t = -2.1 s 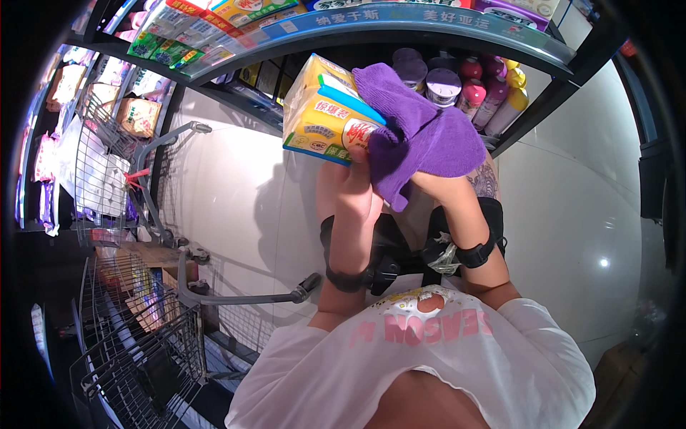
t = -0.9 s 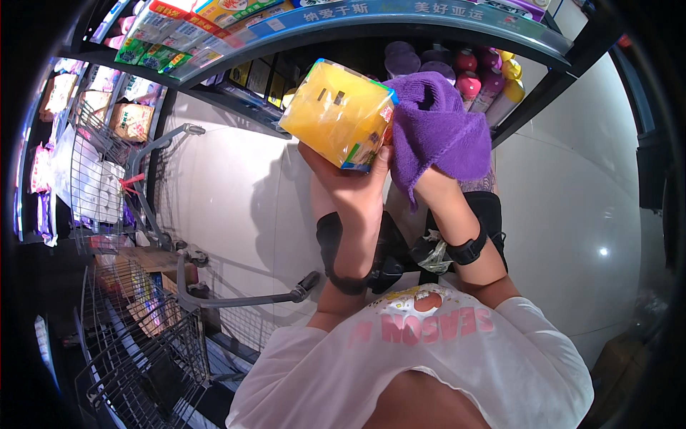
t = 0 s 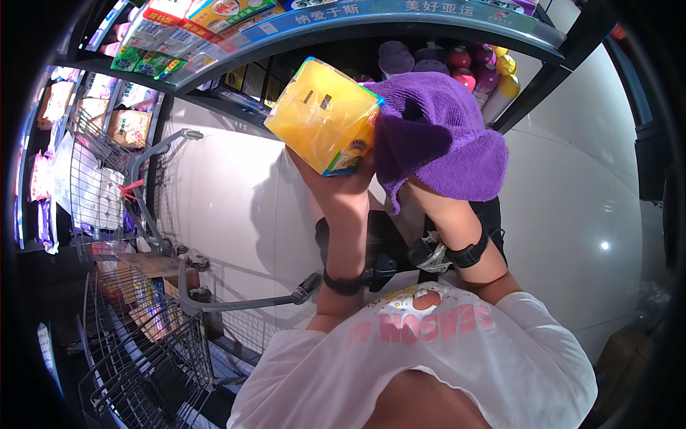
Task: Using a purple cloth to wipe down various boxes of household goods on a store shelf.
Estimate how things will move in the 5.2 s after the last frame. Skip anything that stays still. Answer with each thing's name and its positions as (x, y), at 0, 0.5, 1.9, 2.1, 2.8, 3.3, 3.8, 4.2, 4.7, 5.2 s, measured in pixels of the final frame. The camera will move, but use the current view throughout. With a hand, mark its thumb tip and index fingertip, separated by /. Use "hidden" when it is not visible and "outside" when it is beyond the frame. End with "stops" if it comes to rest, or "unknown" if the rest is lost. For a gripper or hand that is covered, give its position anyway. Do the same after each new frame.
purple cloth: (437, 137) (427, 137) (425, 140) (444, 127) (403, 118) (327, 65) (430, 122) (442, 138) (413, 171) (421, 100)
yellow soap multipack with blue trim: (324, 116) (314, 115) (351, 109) (381, 118) (311, 70) (140, 24) outside stops
white soap multipack with red band: (161, 19) (161, 19) (161, 19) (161, 19) (161, 19) (161, 19) (161, 19) (172, 11) (131, 40) (259, 94)
left hand: (383, 146)/(301, 113) (345, 141)/(319, 116) (343, 122)/(319, 104) (334, 110)/(309, 73) (323, 101)/(284, 57) (197, 49)/(160, 5) outside (167, 42)/outside (131, 61)/(105, 46) (283, 108)/(200, 99)
right hand: (376, 152)/(388, 109) (372, 154)/(385, 109) (421, 131)/(410, 104) (427, 103)/(414, 84) (404, 58)/(374, 41) (330, 2)/(300, 10) (450, 66)/(414, 63) (483, 101)/(449, 80) (378, 144)/(367, 115) (351, 86)/(347, 49)

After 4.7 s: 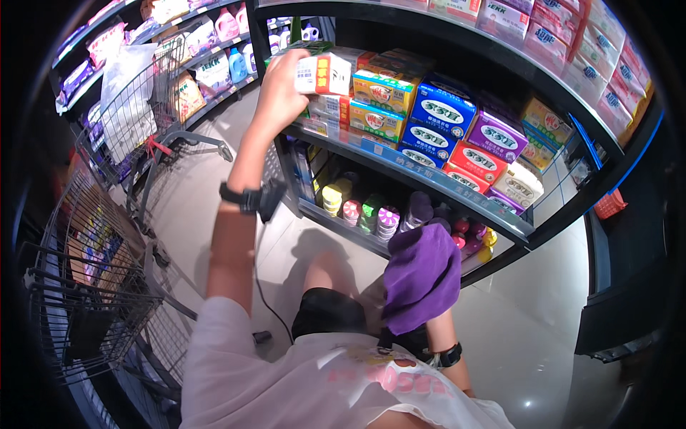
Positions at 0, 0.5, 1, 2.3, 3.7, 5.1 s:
purple cloth: (422, 277) (448, 243) (441, 274) (427, 271) (425, 273) hidden
white soap multipack with red band: (324, 74) (399, 201) (406, 236) (403, 237) (402, 247) (383, 236)
left hand: (308, 85)/(311, 55) (397, 214)/(386, 186) (421, 258)/(404, 235) (414, 255)/(402, 229) (406, 252)/(393, 226) (369, 235)/(381, 217)
right hand: (410, 255)/(414, 237) (423, 220)/(430, 201) (435, 251)/(437, 232) (429, 272)/(425, 261) (417, 258)/(426, 244) unknown

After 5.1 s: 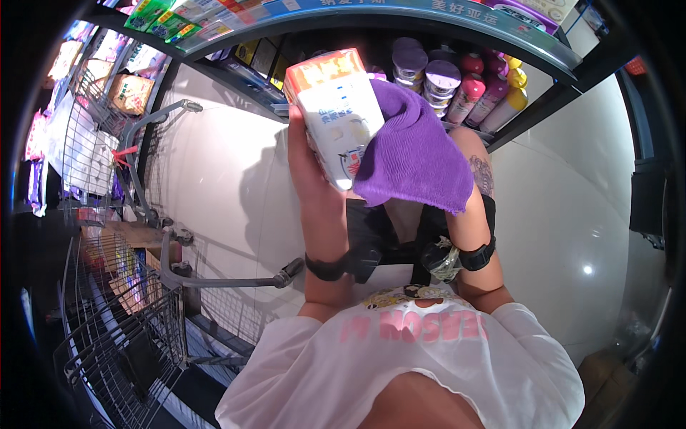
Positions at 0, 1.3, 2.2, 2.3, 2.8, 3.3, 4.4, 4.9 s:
purple cloth: hidden (423, 142) (418, 155) (417, 155) (431, 147) (444, 152) (472, 146) (472, 145)
white soap multipack with red band: (337, 116) (359, 123) (352, 113) (346, 114) (357, 127) (363, 131) (386, 145) (385, 150)
left hand: (293, 130)/(316, 92) (307, 147)/(332, 108) (322, 124)/(339, 102) (309, 127)/(333, 101) (316, 132)/(338, 104) (342, 157)/(347, 102) (386, 196)/(357, 111) (383, 200)/(351, 98)

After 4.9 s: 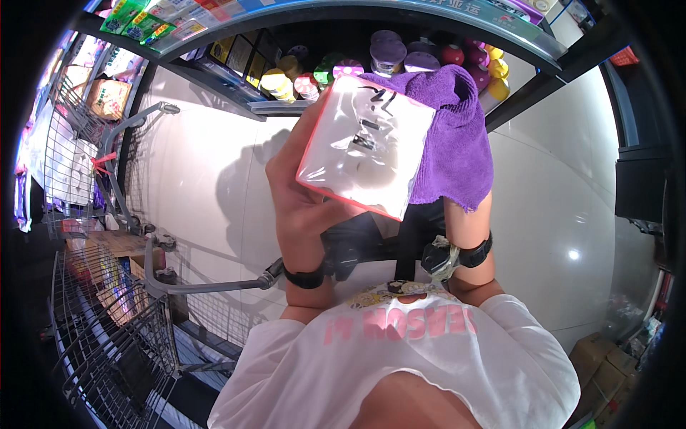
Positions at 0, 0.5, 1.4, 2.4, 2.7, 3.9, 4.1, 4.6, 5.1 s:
purple cloth: (456, 137) (466, 145) (464, 146) (459, 135) (462, 134) (475, 128) (477, 130) (476, 139) (478, 132)
white soap multipack with red band: (364, 146) (372, 161) (379, 172) (380, 157) (377, 147) (403, 164) (403, 165) (409, 158) (398, 156)
left hand: (363, 199)/(328, 91) (370, 205)/(330, 93) (381, 224)/(342, 104) (389, 207)/(333, 104) (381, 181)/(342, 100) (384, 200)/(356, 106) (391, 202)/(354, 103) (412, 209)/(372, 107) (402, 191)/(351, 98)
right hand: (444, 163)/(452, 142) (462, 177)/(468, 151) (451, 176)/(453, 151) (448, 166)/(452, 139) unknown

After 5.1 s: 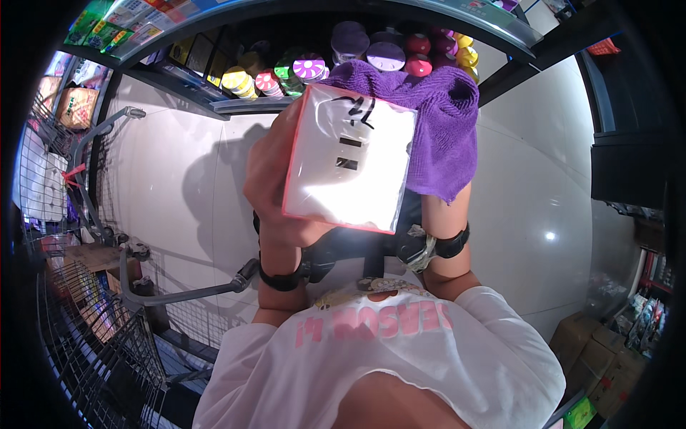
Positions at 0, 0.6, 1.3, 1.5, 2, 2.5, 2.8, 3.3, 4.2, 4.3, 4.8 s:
purple cloth: (442, 123) (398, 147) hidden hidden hidden hidden hidden hidden hidden hidden hidden
white soap multipack with red band: (349, 157) (287, 115) (279, 112) (285, 116) (331, 122) (334, 127) (339, 130) (335, 131) (309, 130) (309, 130) (302, 127)
left hand: (357, 194)/(296, 99) (222, 154)/(223, 102) (208, 148)/(252, 90) (214, 142)/(262, 92) (268, 125)/(323, 91) (275, 126)/(331, 96) (287, 123)/(344, 99) (281, 125)/(336, 100) (250, 137)/(299, 100) (252, 135)/(302, 100) (269, 134)/(287, 101)
right hand: (430, 156)/(426, 131) (412, 171)/(402, 146) unknown

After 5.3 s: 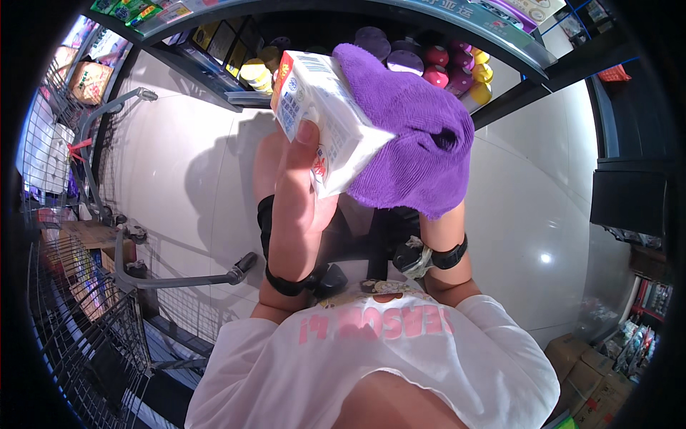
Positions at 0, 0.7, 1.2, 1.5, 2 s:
white soap multipack with red band: (327, 120) (349, 131) (358, 137) (355, 139) (365, 138)
left hand: (288, 122)/(318, 96) (306, 124)/(354, 98) (313, 129)/(355, 104) (310, 129)/(360, 103) (323, 127)/(367, 108)

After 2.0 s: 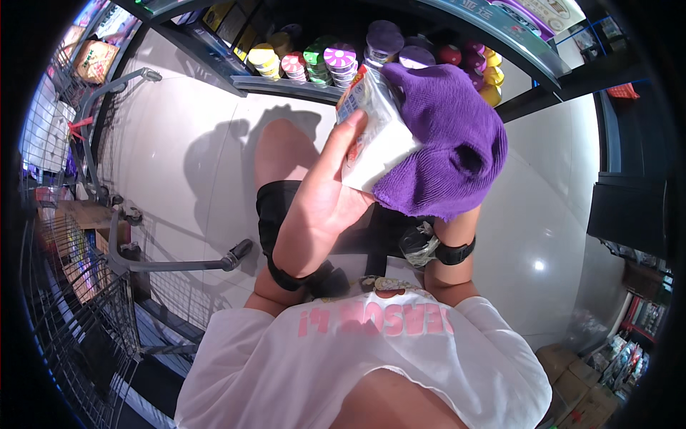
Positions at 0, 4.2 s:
white soap multipack with red band: (375, 129) (319, 109)
left hand: (333, 114)/(380, 98) (293, 108)/(251, 56)

